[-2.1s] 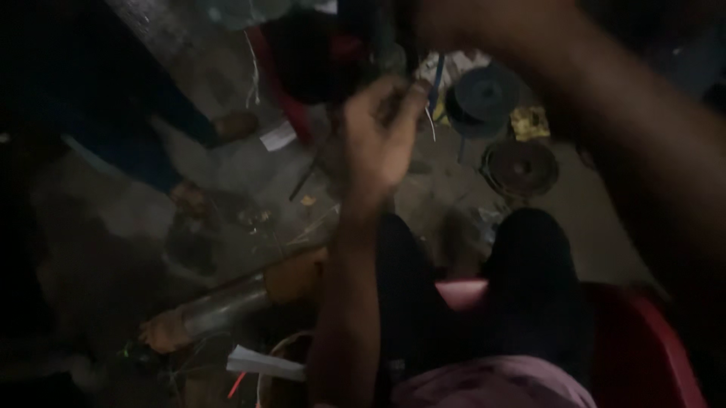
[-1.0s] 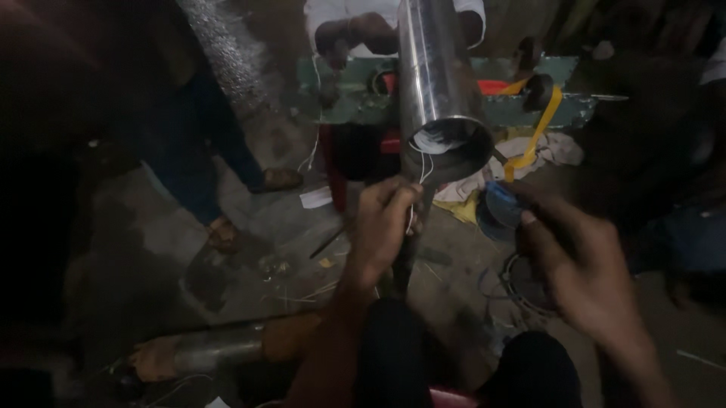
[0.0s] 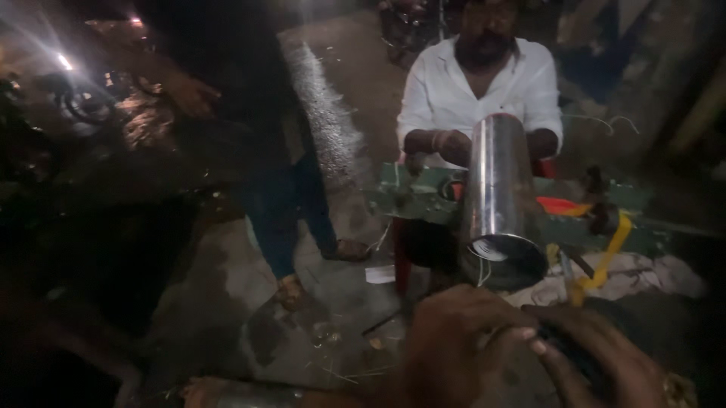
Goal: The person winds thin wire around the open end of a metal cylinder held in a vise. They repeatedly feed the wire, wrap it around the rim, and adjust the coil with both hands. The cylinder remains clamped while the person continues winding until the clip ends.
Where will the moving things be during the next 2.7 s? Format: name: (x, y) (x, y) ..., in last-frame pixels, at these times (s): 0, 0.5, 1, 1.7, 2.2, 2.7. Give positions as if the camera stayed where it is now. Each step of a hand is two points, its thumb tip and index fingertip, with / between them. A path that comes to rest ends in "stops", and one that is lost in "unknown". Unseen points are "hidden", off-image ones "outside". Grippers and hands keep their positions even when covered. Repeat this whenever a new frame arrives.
thin white wire: (483, 274) (491, 277) (491, 284) (482, 294) (494, 290) hidden
blue-handled cutter: (554, 338) (550, 344) (538, 352) hidden hidden hidden
left hand: (520, 336)/(524, 328) (497, 318)/(507, 311) (492, 333)/(503, 322) (463, 319)/(463, 304) (498, 310)/(490, 318) (493, 307)/(492, 310)
right hand: (548, 345)/(544, 315) (538, 348)/(541, 336) (538, 361)/(533, 339) (557, 322)/(553, 295) (542, 321)/(544, 273) (518, 292)/(523, 262)

